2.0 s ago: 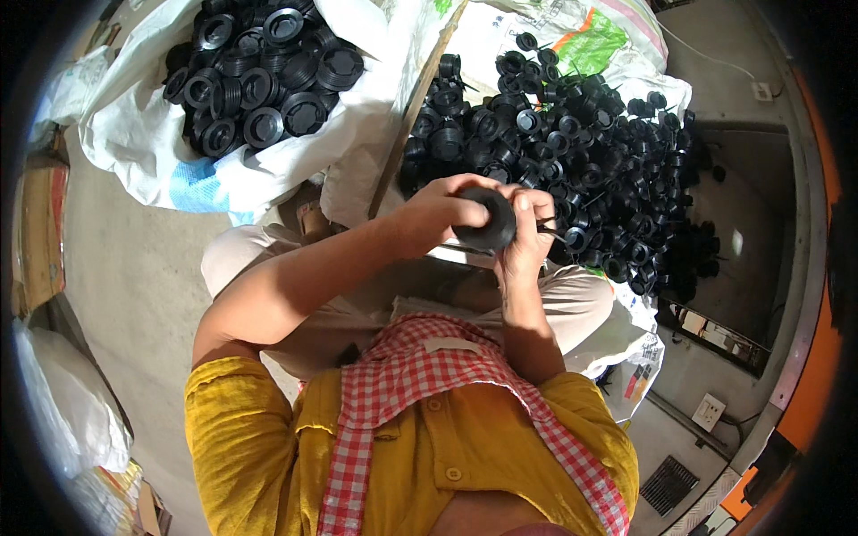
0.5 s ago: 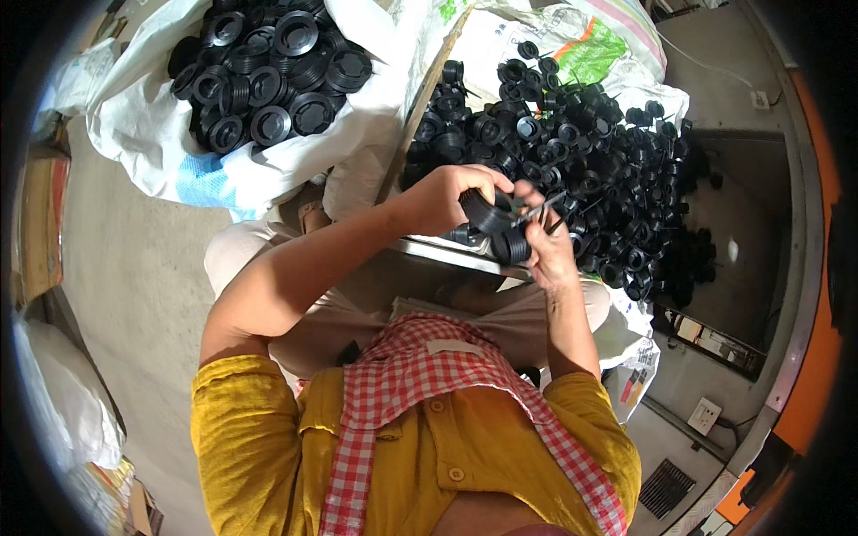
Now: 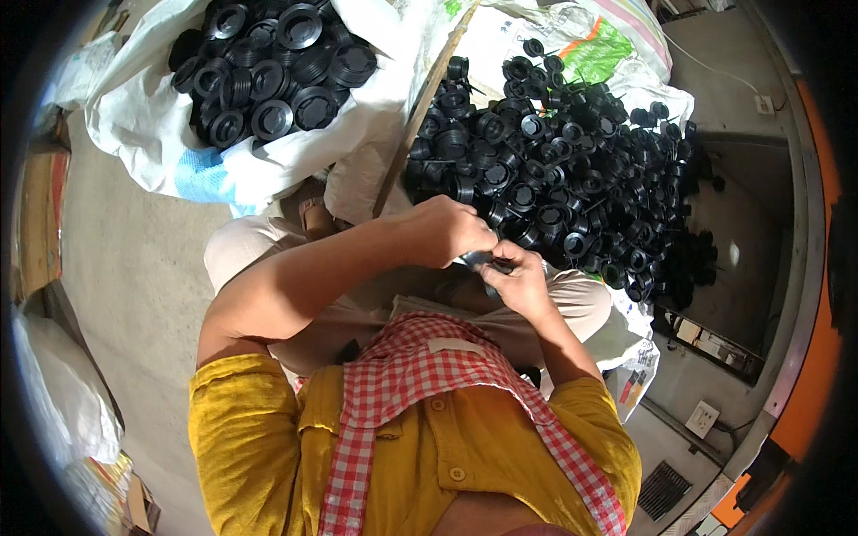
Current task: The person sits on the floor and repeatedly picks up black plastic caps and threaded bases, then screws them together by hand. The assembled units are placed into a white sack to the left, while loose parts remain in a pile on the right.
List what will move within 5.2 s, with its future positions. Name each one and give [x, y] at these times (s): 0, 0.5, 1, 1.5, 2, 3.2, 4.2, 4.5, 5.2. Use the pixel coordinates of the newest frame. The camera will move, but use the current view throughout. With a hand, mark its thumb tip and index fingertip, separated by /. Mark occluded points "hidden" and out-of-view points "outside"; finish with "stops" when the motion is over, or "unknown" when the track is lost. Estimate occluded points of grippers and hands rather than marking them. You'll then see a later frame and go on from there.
bunch of thin black plastic sprues: [503, 265] [536, 212] [500, 182] [538, 218] [505, 267] [541, 205] [504, 279] [514, 269] [510, 188]
black threaded plastic cap: [472, 255] [477, 214] hidden hidden hidden hidden hidden hidden hidden
black threaded plastic cap: hidden hidden [459, 190] [486, 187] [465, 236] hidden hidden hidden hidden
black threaded plastic cap: hidden hidden hidden hidden hidden hidden [454, 266] [475, 281] hidden
left hand: [467, 255]/[477, 245] [487, 218]/[498, 191] [373, 66]/outside [479, 193]/[464, 148] [474, 250]/[479, 234] [414, 89]/[414, 45] [454, 276]/[461, 266] [466, 261]/[484, 265] [460, 215]/[484, 192]
right hand: [486, 269]/[493, 261] [509, 192]/[506, 194] [483, 181]/[494, 170] [548, 185]/[534, 208] [492, 255]/[494, 246] [522, 198]/[532, 192] [493, 269]/[489, 256] [494, 302]/[500, 296] [485, 184]/[494, 170]

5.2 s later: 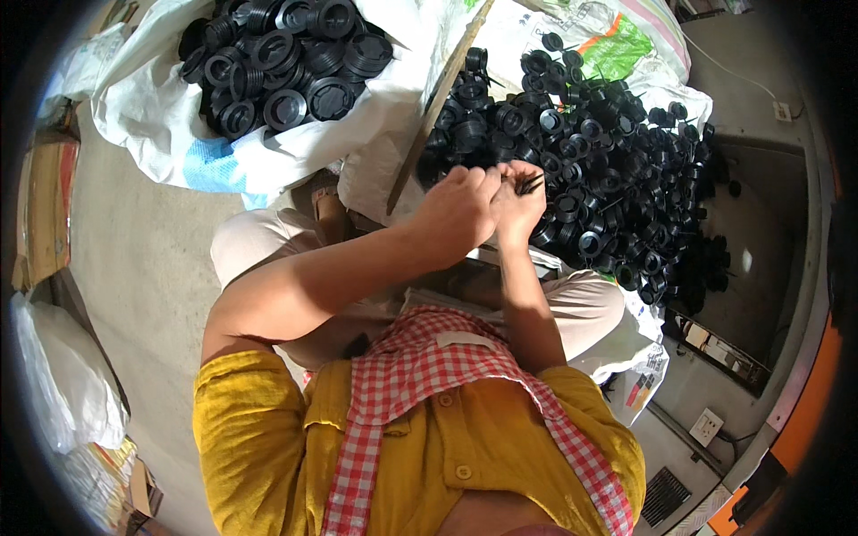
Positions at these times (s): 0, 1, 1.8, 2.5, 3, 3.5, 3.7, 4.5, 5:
bunch of thin black plastic sprues: [528, 184] [538, 266] [566, 283] [517, 155] [481, 206] [510, 273] [523, 249] [524, 185] [497, 156]
black threaded plastic cap: hidden [462, 260] [504, 226] hidden hidden hidden hidden hidden hidden
black threaded plastic cap: hidden [503, 273] [545, 336] hidden hidden hidden hidden hidden hidden
black threaded plastic cap: hidden hidden hidden hidden [462, 166] [471, 251] [481, 261] hidden hidden
left hand: [477, 210]/[502, 187] [464, 262]/[483, 244] [502, 231]/[523, 214] [435, 114]/[442, 86] [477, 161]/[456, 168] [469, 257]/[490, 242] [478, 256]/[497, 251] [461, 174]/[478, 151] [462, 133]/[456, 87]
right hand: [502, 178]/[512, 164] [501, 266]/[526, 222] [563, 302]/[551, 300] [488, 150]/[489, 137] [452, 199]/[462, 192] [499, 259]/[500, 242] [500, 274]/[504, 268] [502, 173]/[504, 163] [477, 152]/[481, 155]

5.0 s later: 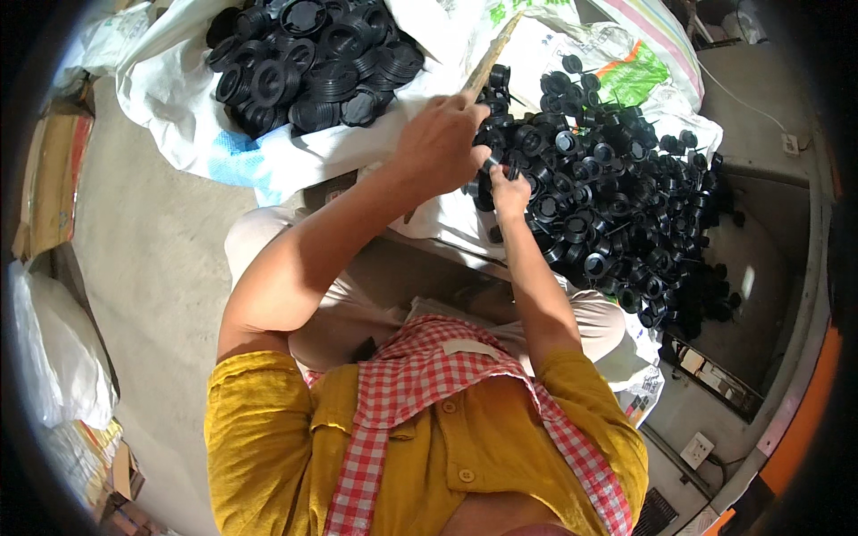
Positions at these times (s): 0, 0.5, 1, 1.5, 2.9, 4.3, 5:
bunch of thin black plastic sprues: [511, 173] [542, 264] [522, 286] hidden [531, 252] [566, 195] [541, 94]
black threaded plastic cap: hidden [503, 211] [485, 259] [518, 226] hidden hidden hidden
black threaded plastic cap: hidden [564, 206] [551, 239] [534, 276] hidden hidden hidden
black threaded plastic cap: hidden hidden hidden hidden [505, 197] [522, 213] hidden
left hand: [483, 149]/[481, 104] [527, 201]/[521, 196] [490, 277]/[500, 255] [530, 232]/[537, 213] [505, 220]/[502, 198] [516, 208]/[530, 176] [401, 68]/outside
right hand: [492, 167]/[495, 170] [563, 232]/[556, 238] [504, 276]/[514, 270] [569, 261]/[554, 268] [510, 231]/[521, 227] [534, 174]/[539, 175] [519, 87]/[527, 90]

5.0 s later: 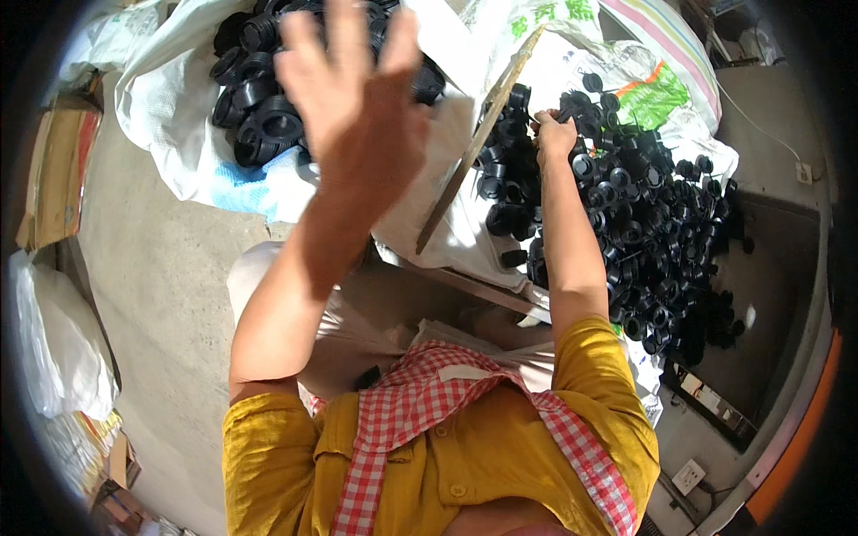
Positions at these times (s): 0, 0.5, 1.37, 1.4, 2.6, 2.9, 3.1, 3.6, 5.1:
bunch of thin black plastic sprues: [560, 118] [546, 138] [545, 312] [542, 315] [600, 279] [604, 314] [613, 319] [603, 350] [595, 185]
black threaded plastic cap: hidden [507, 129] [510, 268] [508, 273] hidden hidden hidden hidden hidden
black threaded plastic cap: hidden hidden [555, 249] [555, 249] [533, 246] [521, 267] [520, 296] [513, 267] hidden
black threaded plastic cap: hidden hidden hidden hidden [547, 277] [552, 289] [561, 299] [553, 298] hidden
left hand: [420, 101]/[443, 19] [503, 181]/[493, 150] [510, 278]/[525, 261] [507, 285]/[523, 265] [539, 302]/[552, 269] [526, 292]/[548, 283] [532, 320]/[551, 329] [524, 261]/[560, 268] [526, 220]/[557, 194]
right hand: [538, 110]/[546, 113] [529, 137]/[536, 137] [543, 293]/[542, 280] [544, 300]/[541, 290] [579, 259]/[583, 263] [573, 294]/[599, 288] [581, 292]/[606, 290] [563, 311]/[593, 316] [567, 164]/[575, 170]

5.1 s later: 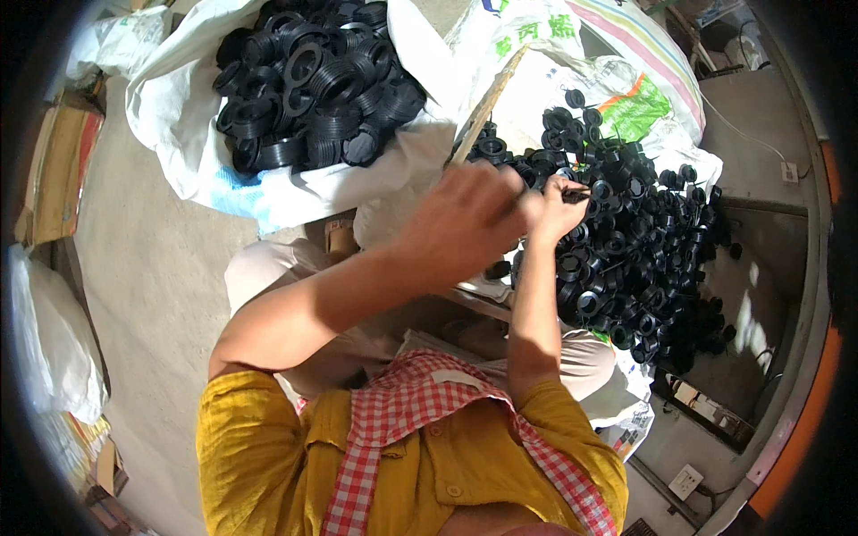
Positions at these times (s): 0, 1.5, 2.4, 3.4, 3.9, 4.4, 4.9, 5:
bunch of thin black plastic sprues: [575, 196] [561, 178] [531, 315] [563, 255] [516, 185] [500, 195] [574, 268] [581, 283]
black threaded plastic cap: hidden hidden [485, 289] [512, 280] [395, 100] [333, 164] stops
black threaded plastic cap: hidden hidden hidden hidden hidden hidden [506, 263] [494, 249]
black threaded plastic cap: hidden hidden hidden hidden hidden hidden [552, 228] [529, 268]
left hand: [501, 221]/[528, 194] [502, 229]/[497, 181] [487, 302]/[514, 268] [515, 283]/[538, 244] [387, 84]/[379, 25] [492, 208]/[487, 165] [500, 267]/[509, 253] [489, 241]/[499, 234]
right hand: [547, 176]/[555, 182] [542, 178]/[544, 187] [514, 308]/[523, 297] [535, 241]/[544, 239] [495, 179]/[503, 177] [480, 193]/[496, 191] [558, 250]/[561, 246] [551, 266]/[578, 250]

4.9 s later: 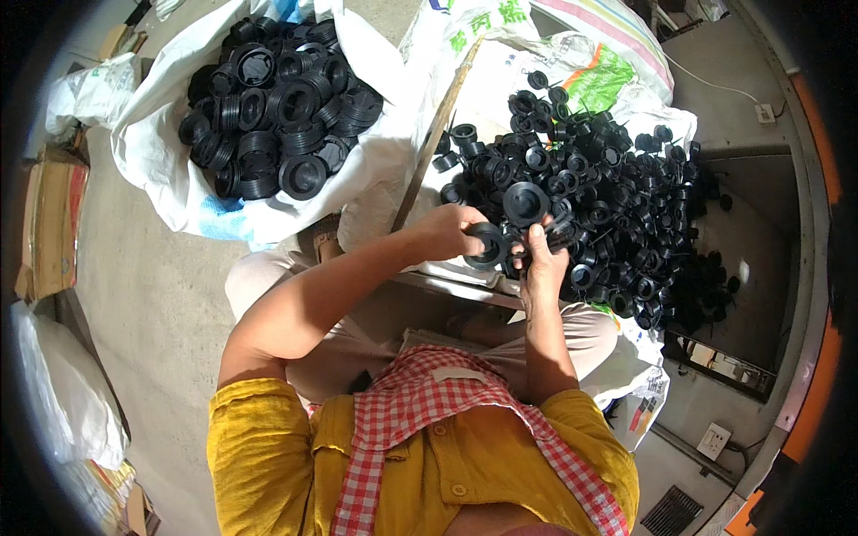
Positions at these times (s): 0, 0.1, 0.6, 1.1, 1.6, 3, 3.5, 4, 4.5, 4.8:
white woven sack with blue patch: [265, 123] [265, 123] [265, 123] [265, 123] [265, 123] [265, 123] [265, 123] [255, 117] [261, 112] [276, 108]
bunch of thin black plastic sprues: [554, 239] [563, 251] [500, 267] [550, 313] [551, 301] hidden hidden hidden hidden hidden
black threaded plastic cap: [484, 245] [470, 234] [463, 248] [430, 138] [471, 244] [450, 177] hidden hidden hidden hidden
black threaded plastic cap: [524, 204] [508, 247] [468, 273] [512, 362] [501, 253] hidden hidden hidden hidden hidden
left hand: [478, 249]/[485, 235] [464, 227]/[474, 219] [456, 241]/[463, 237] [430, 135]/[446, 120] [479, 252]/[501, 230] [439, 184]/[460, 144] [318, 102]/[319, 90] [236, 118]/[232, 100] [174, 108]/[173, 90] [293, 104]/[287, 67]
right hand: [533, 223]/[537, 219] [530, 240]/[554, 220] [485, 268]/[490, 259] [525, 328]/[523, 321] [506, 273]/[523, 273] [620, 381]/[626, 390] [686, 340]/[698, 337] [367, 108]/[397, 97] [405, 109]/[407, 102] [448, 180]/[454, 173]

